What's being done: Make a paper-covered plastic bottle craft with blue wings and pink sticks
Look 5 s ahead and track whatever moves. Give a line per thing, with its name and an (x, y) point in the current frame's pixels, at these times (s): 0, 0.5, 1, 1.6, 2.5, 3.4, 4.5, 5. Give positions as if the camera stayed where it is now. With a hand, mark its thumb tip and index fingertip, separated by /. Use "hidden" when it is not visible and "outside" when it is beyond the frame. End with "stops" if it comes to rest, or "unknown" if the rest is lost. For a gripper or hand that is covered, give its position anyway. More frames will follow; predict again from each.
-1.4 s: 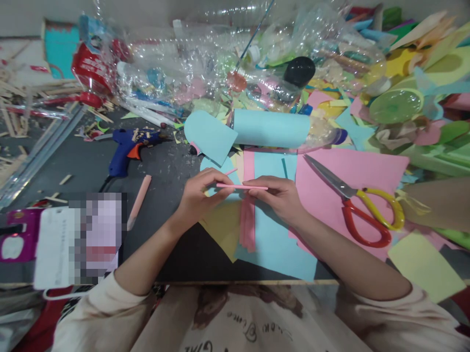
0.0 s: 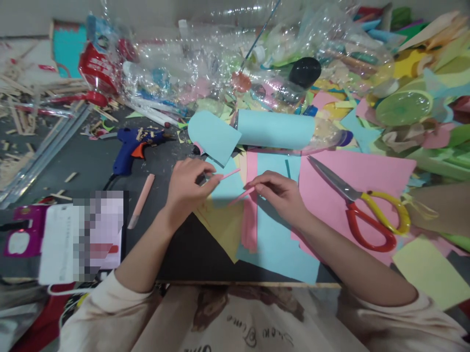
blue hot glue gun: (131, 144) (131, 144) (131, 144) (131, 144) (131, 144) (134, 140) (198, 159) (200, 161)
light blue rounded paper wing: (214, 136) (214, 136) (214, 136) (215, 141) (296, 173) (306, 166) (305, 169) (303, 168)
thin pink paper stick: (241, 196) (232, 188) stops
thin pink paper stick: (227, 175) (235, 180) (242, 198) (232, 193) (238, 191) stops
left hand: (218, 172)/(213, 178) (229, 182)/(227, 186) (232, 184)/(235, 185) (218, 189)/(216, 153) (223, 174)/(227, 178) (148, 156)/(129, 146) (203, 175)/(194, 165) (199, 176)/(191, 166)
right hand: (252, 184)/(246, 189) (250, 188)/(245, 178) (244, 199)/(238, 200) (244, 204)/(239, 207) (265, 177)/(253, 197) (272, 168)/(268, 189) (272, 167)/(266, 197) (270, 167)/(267, 199)

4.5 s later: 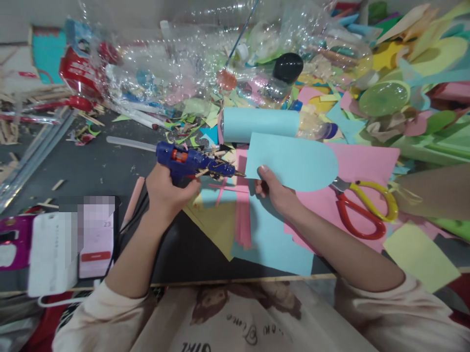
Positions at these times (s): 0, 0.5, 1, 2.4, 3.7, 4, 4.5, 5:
blue hot glue gun: (187, 159) (190, 162) (191, 164) (183, 155) (118, 130) (118, 140) (115, 142) (115, 142)
light blue rounded paper wing: (292, 163) (290, 163) (289, 163) (286, 168) (284, 165) (284, 160) (284, 159) (287, 152)
thin pink paper stick: (231, 190) (231, 190) (231, 190) (231, 190) (231, 190) (231, 190) (231, 189) (174, 144)
left hand: (194, 175)/(184, 166) (190, 177)/(181, 167) (190, 177)/(182, 168) (185, 171)/(176, 160) (148, 159)/(116, 133) (141, 158)/(118, 144) (225, 191)/(224, 187) (180, 152)/(178, 153)
right hand: (259, 163)/(257, 193) (258, 164)/(258, 195) (257, 164)/(258, 195) (251, 172)/(262, 200) (250, 174)/(258, 198) (253, 169)/(267, 197) (257, 167)/(265, 192) (261, 159)/(269, 184)

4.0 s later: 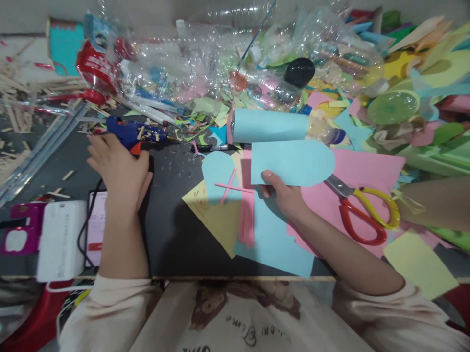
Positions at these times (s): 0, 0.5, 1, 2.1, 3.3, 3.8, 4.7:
light blue rounded paper wing: (292, 162) (291, 162) (295, 155) (281, 165) (278, 169) (279, 169) (272, 163)
thin pink paper stick: (234, 188) (237, 188) (188, 141) (234, 168) stops
left hand: (150, 153)/(128, 138) (231, 190)/(230, 186) (191, 149)/(189, 150) (240, 168)/(232, 166) (241, 171)/(234, 163) (243, 172)/(233, 163) (243, 173)/(231, 176)
right hand: (260, 169)/(272, 198) (264, 167)/(271, 193) (269, 160)/(275, 184) (254, 175)/(256, 195) (249, 177)/(258, 199) (248, 178)/(256, 198) (275, 169)/(266, 184)

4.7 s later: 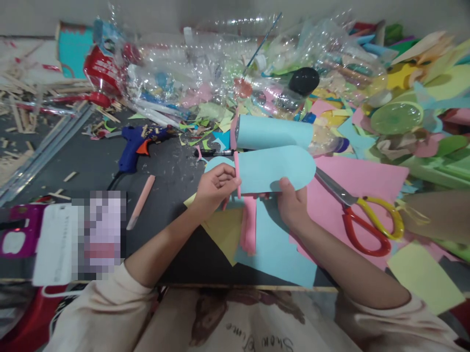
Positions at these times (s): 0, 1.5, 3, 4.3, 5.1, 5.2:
light blue rounded paper wing: (276, 170) (243, 210) (246, 210) (246, 214) (248, 207) (243, 212)
thin pink paper stick: (238, 175) (247, 186) (248, 185) (247, 187) stops
left hand: (247, 180)/(234, 182) (248, 188)/(244, 184) (249, 191)/(243, 181) (247, 189)/(244, 189) (245, 187)/(242, 187) (248, 189)/(243, 191)
right hand: (279, 176)/(269, 191) (251, 187)/(252, 189) (253, 184)/(254, 187) (250, 191)/(246, 185) (278, 174)/(264, 179) (254, 192)/(253, 178)

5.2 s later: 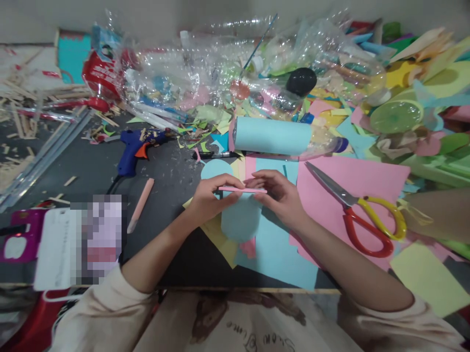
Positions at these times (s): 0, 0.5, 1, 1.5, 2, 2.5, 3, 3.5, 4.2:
thin pink paper stick: (242, 190) (246, 187) (248, 185) (251, 184) (244, 189) (238, 186) (242, 186) (241, 185) (242, 191)
left hand: (247, 192)/(241, 193) (244, 187)/(241, 187) (246, 188)/(235, 189) (200, 157)/(205, 184) (246, 194)/(240, 171) (239, 187)/(236, 168) (235, 182)/(235, 179) (241, 185)/(236, 168) (247, 193)/(243, 175)
right hand: (253, 195)/(251, 180) (251, 188)/(251, 189) (254, 187)/(253, 188) (256, 185)/(255, 186) (250, 191)/(248, 192) (282, 168)/(276, 189) (252, 187)/(251, 188) (251, 189)/(251, 189) (249, 191)/(250, 196)

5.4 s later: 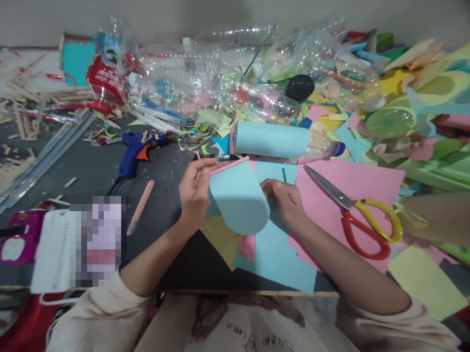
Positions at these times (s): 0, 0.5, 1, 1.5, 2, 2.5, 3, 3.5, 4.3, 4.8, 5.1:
light blue rounded paper wing: (239, 198) (242, 198) (263, 195) (261, 185) (272, 184) (270, 180) stops
light blue rounded paper wing: (212, 203) (212, 203) (212, 203) (212, 203) (212, 203) (212, 203) (212, 203) (220, 195) (224, 166) (249, 186) (244, 167)
thin pink paper stick: (229, 165) (229, 177) (245, 170) (228, 174) (253, 199) (245, 185) (245, 185) (245, 185) hidden hidden hidden
left hand: (208, 166)/(214, 163) (227, 177)/(229, 173) (237, 186)/(247, 174) (224, 174)/(227, 176) (200, 154)/(202, 165) (197, 150)/(196, 162) (211, 167)/(205, 179) (218, 178)/(214, 169) (217, 170)/(218, 167) (233, 182)/(235, 170) (227, 176)/(201, 155)
right hand: (275, 180)/(267, 206) (257, 188)/(258, 196) (280, 173)/(273, 189) (270, 208)/(264, 170) (283, 176)/(274, 176) (289, 170)/(285, 181) (233, 209)/(222, 204) (232, 212)/(234, 212) (233, 217)/(225, 196) (262, 187)/(273, 195) (285, 209)/(254, 174)

